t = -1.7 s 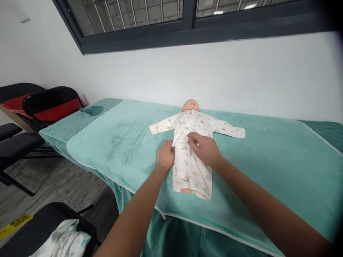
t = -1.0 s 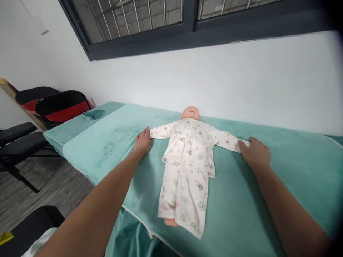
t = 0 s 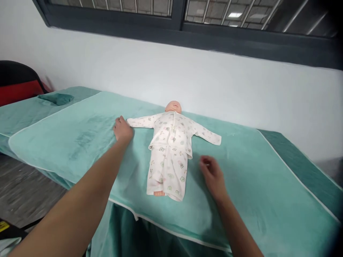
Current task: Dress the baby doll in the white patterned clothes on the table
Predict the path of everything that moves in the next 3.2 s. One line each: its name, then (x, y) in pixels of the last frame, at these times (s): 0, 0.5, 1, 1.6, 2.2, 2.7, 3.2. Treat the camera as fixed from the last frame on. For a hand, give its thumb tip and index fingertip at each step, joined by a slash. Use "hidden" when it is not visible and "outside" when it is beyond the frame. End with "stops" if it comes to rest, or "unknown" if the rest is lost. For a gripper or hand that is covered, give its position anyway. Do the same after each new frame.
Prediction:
left hand: (126, 124)/(122, 117) (127, 136)/(126, 132) (126, 138)/(127, 135) stops
right hand: (203, 163)/(203, 159) (183, 201)/(186, 206) (158, 199)/(157, 192) (161, 199)/(153, 190) (155, 198)/(152, 198) (161, 142)/(155, 144) (189, 129)/(187, 128)

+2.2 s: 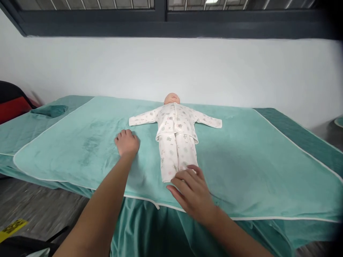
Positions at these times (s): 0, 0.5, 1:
right hand: (174, 181)/(171, 181) (168, 132)/(162, 135) (192, 115)/(190, 115)

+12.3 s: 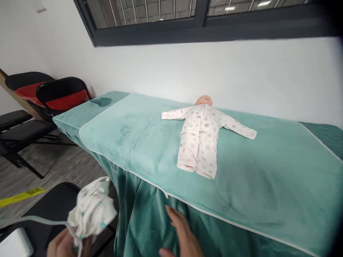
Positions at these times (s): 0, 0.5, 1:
white garment with teal print: hidden (180, 193) (257, 152)

